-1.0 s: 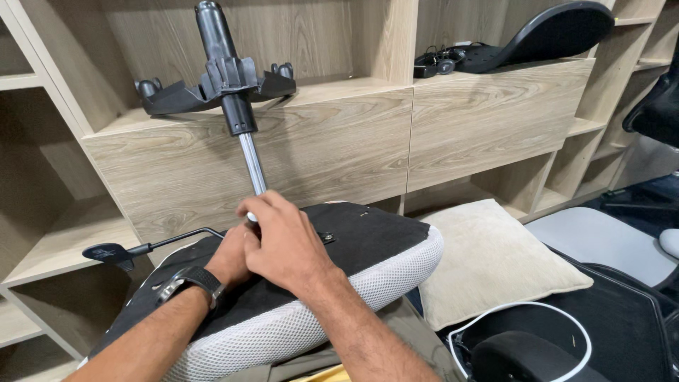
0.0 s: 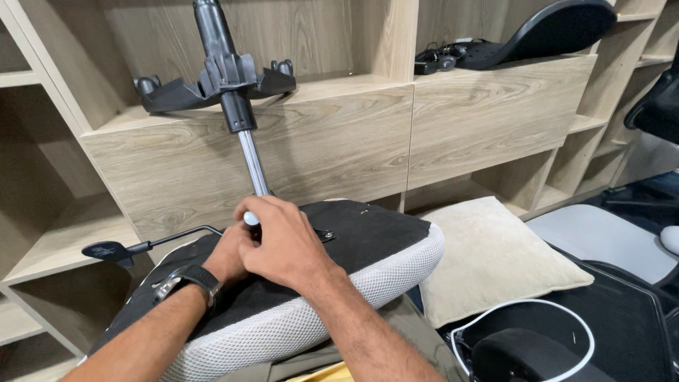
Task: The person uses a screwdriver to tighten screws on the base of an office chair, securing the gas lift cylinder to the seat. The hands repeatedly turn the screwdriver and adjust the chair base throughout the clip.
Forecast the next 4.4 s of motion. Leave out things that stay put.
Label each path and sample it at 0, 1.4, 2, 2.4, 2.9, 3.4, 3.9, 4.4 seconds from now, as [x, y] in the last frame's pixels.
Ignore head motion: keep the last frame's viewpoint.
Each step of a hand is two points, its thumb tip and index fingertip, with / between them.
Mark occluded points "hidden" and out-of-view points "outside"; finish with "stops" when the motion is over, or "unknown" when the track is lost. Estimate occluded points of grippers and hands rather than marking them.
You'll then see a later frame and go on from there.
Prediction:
screwdriver with dark handle and silver cap: [251, 220] [270, 221] [391, 239] [668, 336] outside outside outside hidden
office chair seat with gas lift and wheel base: [281, 265] [291, 264] [379, 270] [551, 321] outside outside outside outside
left hand: [271, 244]/[272, 231] [285, 234]/[283, 208] [390, 242]/[387, 220] [584, 302]/[589, 264] outside outside outside outside
right hand: [243, 236]/[245, 213] [256, 235]/[263, 215] [366, 254]/[380, 225] [606, 322]/[631, 296] outside outside outside outside

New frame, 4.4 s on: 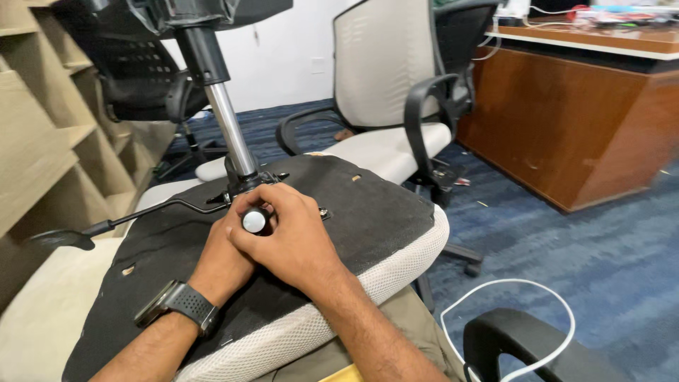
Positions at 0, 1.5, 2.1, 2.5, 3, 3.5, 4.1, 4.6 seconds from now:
screwdriver with dark handle and silver cap: [255, 222] [340, 258] [353, 180] [372, 172] [369, 158] [349, 199] [342, 225] [355, 222]
office chair seat with gas lift and wheel base: [265, 249] [321, 271] [332, 266] [331, 264] [334, 264] [327, 263] [323, 268] [320, 272]
left hand: [270, 227]/[265, 198] [333, 246]/[332, 220] [343, 236]/[344, 199] [344, 247]/[346, 205] [348, 250]/[348, 207] [334, 226]/[345, 200] [336, 228]/[347, 209] [342, 233]/[348, 205]
right hand: [233, 228]/[245, 210] [301, 253]/[318, 238] [325, 184]/[353, 173] [353, 187]/[369, 179] [344, 170]/[373, 159] [311, 208]/[351, 182] [315, 232]/[340, 206] [324, 225]/[355, 205]

